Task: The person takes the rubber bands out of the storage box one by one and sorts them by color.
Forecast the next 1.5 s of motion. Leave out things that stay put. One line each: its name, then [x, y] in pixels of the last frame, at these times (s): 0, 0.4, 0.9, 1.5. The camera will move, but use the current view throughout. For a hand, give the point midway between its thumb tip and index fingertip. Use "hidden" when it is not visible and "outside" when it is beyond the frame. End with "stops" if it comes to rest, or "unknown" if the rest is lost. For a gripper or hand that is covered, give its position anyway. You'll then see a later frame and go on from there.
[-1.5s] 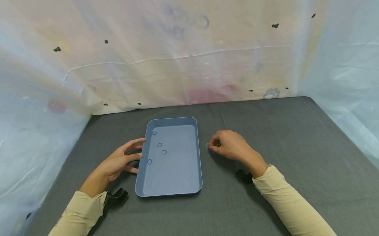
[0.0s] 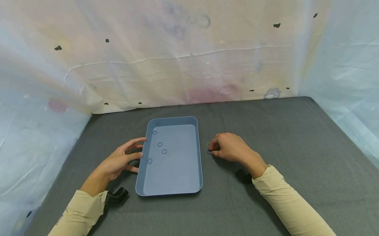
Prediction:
right hand: [209, 153] [209, 153] [210, 152] [193, 143]

